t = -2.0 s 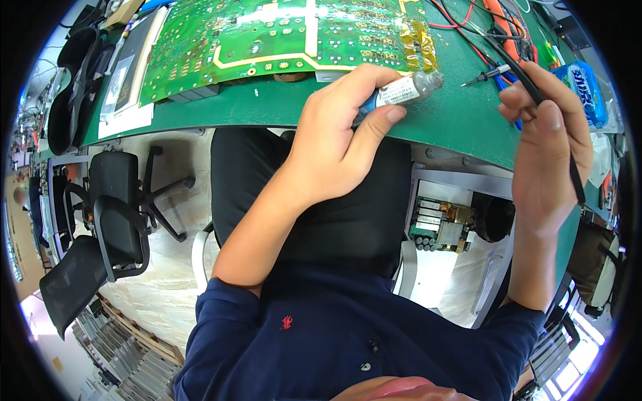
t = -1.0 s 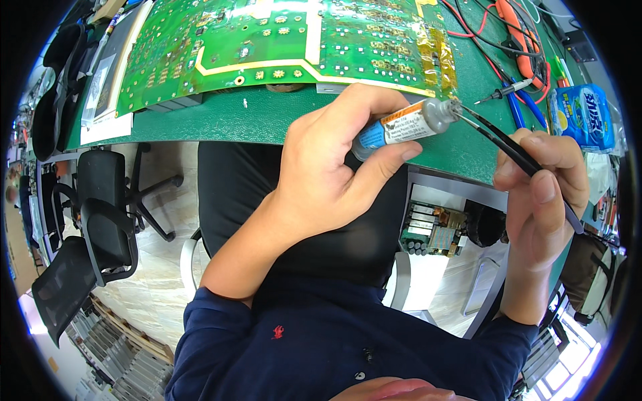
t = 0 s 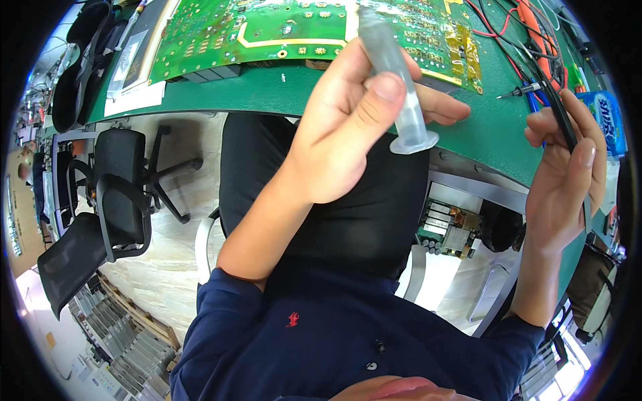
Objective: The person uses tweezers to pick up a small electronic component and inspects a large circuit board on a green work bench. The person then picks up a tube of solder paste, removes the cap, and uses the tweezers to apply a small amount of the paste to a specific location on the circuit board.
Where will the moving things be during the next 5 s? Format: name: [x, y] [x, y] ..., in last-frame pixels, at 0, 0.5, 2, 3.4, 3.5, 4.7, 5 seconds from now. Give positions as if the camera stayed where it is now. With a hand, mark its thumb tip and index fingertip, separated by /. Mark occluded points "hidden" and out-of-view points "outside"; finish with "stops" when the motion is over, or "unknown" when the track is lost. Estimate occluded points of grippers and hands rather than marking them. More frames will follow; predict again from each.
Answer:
gray solder paste syringe: [393, 75] [415, 135] [384, 148] [379, 158] [377, 157] [388, 103] [389, 104]
black tweezers: [562, 120] [553, 163] [544, 158] [504, 151] [511, 165] [486, 131] [484, 131]
left hand: [382, 68]/[424, 64] [356, 90]/[455, 111] [380, 164]/[397, 106] [402, 186]/[401, 145] [400, 182]/[399, 146] [401, 119]/[394, 82] [404, 119]/[392, 79]
right hand: [589, 153]/[555, 93] [503, 208]/[519, 156] [539, 167]/[560, 103] [537, 145]/[538, 101] [535, 139]/[539, 89] [492, 142]/[486, 117] [493, 142]/[484, 119]

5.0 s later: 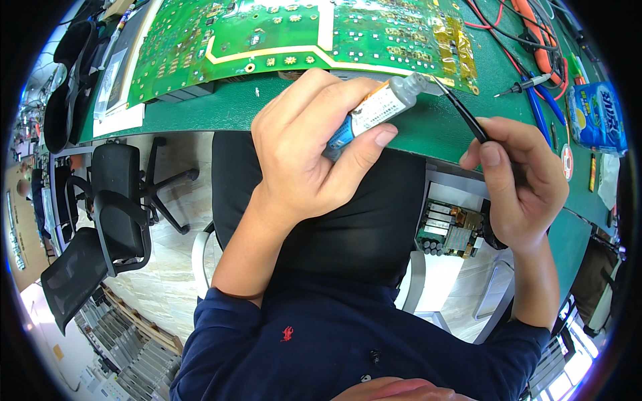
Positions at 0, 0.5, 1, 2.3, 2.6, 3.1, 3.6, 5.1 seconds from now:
gray solder paste syringe: [371, 112] [372, 111] [373, 111] [351, 111] [346, 114] stops
black tweezers: [481, 135] [480, 137] [493, 130] [555, 95] [544, 113] [532, 93] stops
right hand: [492, 147]/[481, 121] [484, 144]/[477, 122] [501, 139]/[493, 110] [564, 124]/[545, 79] [557, 116]/[527, 78] [553, 88]/[511, 67] [551, 83]/[508, 66] [553, 84]/[506, 63]

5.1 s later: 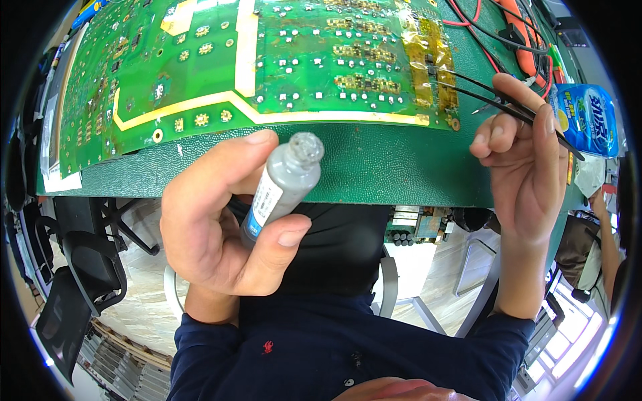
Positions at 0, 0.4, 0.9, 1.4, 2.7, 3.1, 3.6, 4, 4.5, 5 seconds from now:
black tweezers: [517, 108] [518, 107] [522, 114] [531, 118] [519, 107] [548, 131] [503, 164] stops
left hand: [302, 225]/[223, 122] [302, 222]/[222, 123] [300, 222]/[221, 124] [302, 221]/[222, 123] [304, 227]/[220, 124] [302, 234]/[224, 130] [308, 254]/[232, 141] [308, 252]/[233, 141] [309, 248]/[232, 138] [308, 247]/[231, 138]
right hand: [550, 107]/[490, 72] [554, 106]/[492, 72] [551, 121]/[497, 71] [556, 124]/[504, 72] [553, 102]/[493, 72] [570, 154]/[536, 92] [493, 163]/[492, 119] stops

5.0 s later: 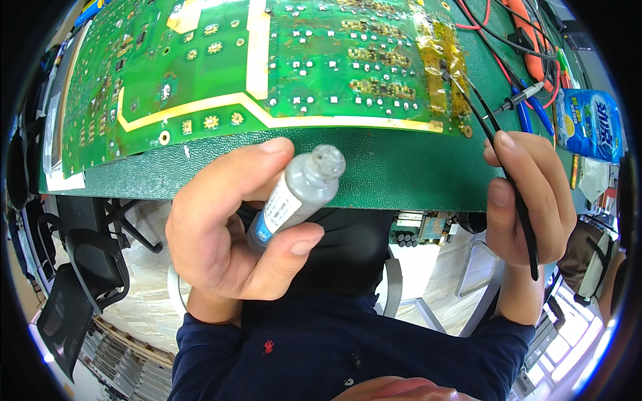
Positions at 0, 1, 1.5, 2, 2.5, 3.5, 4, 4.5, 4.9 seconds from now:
gray solder paste syringe: [294, 199] [319, 40] [151, 226] [125, 234] [127, 232] [129, 232] stops
black tweezers: [509, 170] [512, 181] [543, 133] [531, 122] [531, 121] [535, 126] stops
left hand: [318, 254]/[240, 143] [380, 45]/outside [153, 121]/[145, 33] [91, 161]/[111, 49] [99, 163]/[119, 41] [107, 162]/[127, 38] unknown
right hand: [500, 172]/[505, 130] [492, 159]/[505, 129] [555, 135]/[517, 83] [550, 129]/[509, 84] [554, 130]/[512, 82] [557, 135]/[517, 89] stops

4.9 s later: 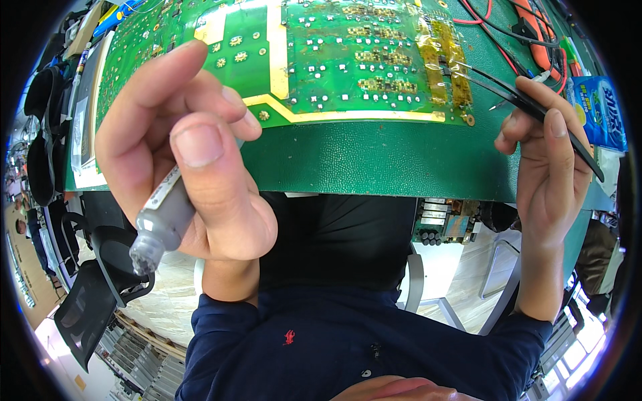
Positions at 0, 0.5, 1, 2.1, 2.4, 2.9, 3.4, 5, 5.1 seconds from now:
gray solder paste syringe: [177, 196] [173, 198] [173, 199] [176, 195] [174, 207] [361, 173] [357, 170] [363, 168] [362, 168]
black tweezers: [538, 111] [538, 115] [541, 126] [520, 158] [543, 153] [573, 218] [536, 209] [541, 196] [547, 189]
left hand: [164, 139]/[182, 41] [165, 138]/[178, 44] [165, 139]/[181, 43] [175, 134]/[186, 38] [189, 147]/[196, 48] [376, 178]/[380, 131] [383, 175]/[387, 119] stops
right hand: [558, 117]/[517, 77] [560, 118]/[518, 76] [549, 138]/[529, 88] [510, 143]/[507, 115] [544, 158]/[540, 106] [613, 250]/[576, 168] [554, 247]/[536, 153] [564, 235]/[542, 154] [575, 224]/[550, 144]

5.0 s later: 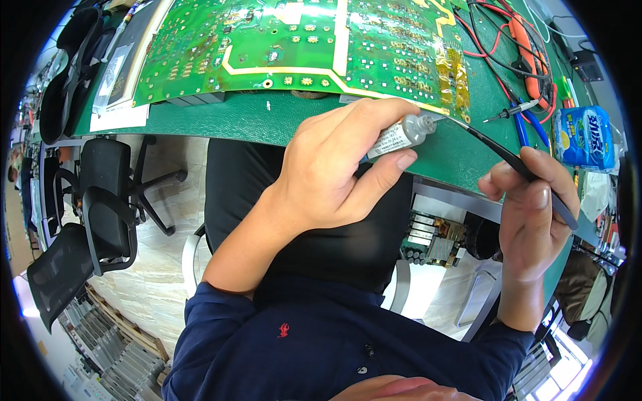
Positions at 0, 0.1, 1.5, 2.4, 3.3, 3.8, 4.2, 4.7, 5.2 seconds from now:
black tweezers: [520, 166] [524, 163] [515, 123] [517, 123] [515, 122] [515, 122] [515, 121] [520, 122] hidden
right hand: [540, 192]/[520, 139] [549, 186]/[525, 133] [525, 132]/[507, 102] stops

